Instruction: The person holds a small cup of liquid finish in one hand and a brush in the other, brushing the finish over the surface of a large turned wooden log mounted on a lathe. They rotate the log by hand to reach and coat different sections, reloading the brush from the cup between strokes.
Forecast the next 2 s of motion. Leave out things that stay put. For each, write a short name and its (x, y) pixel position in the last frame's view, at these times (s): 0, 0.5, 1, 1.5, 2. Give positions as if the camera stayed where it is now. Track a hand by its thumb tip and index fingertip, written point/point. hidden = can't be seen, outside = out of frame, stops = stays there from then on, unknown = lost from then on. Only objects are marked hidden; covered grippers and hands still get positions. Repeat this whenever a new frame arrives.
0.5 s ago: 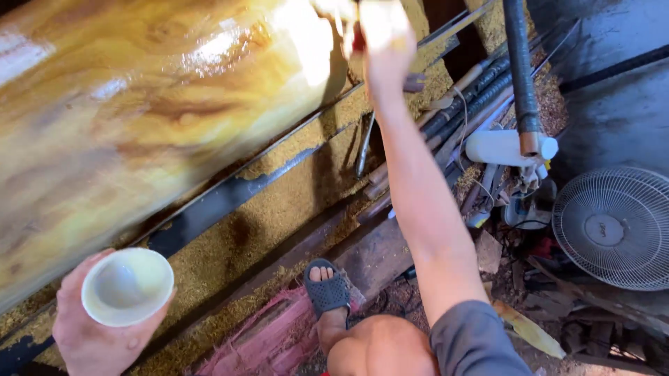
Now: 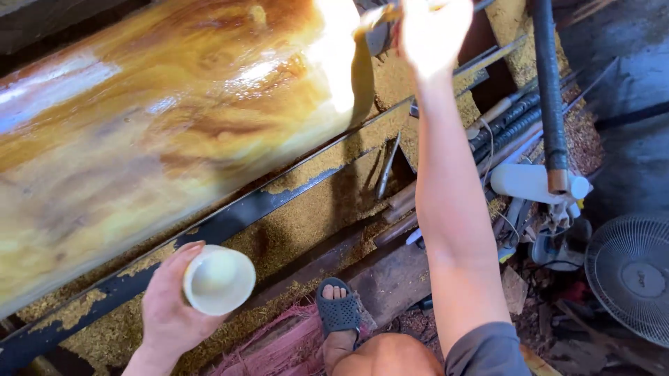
small white plastic cup: (218, 280) (290, 186) (316, 169) (197, 124) (53, 267)
paintbrush with yellow handle: (385, 15) (415, 153) (346, 176) (349, 52) (292, 114)
left hand: (230, 293)/(192, 249) (285, 199)/(268, 161) (318, 181)/(302, 144) (228, 154)/(163, 119) (81, 274)/(30, 255)
right hand: (406, 11)/(400, 24) (429, 156)/(431, 157) (332, 181)/(333, 171) (367, 49)/(365, 46) (308, 126)/(304, 124)

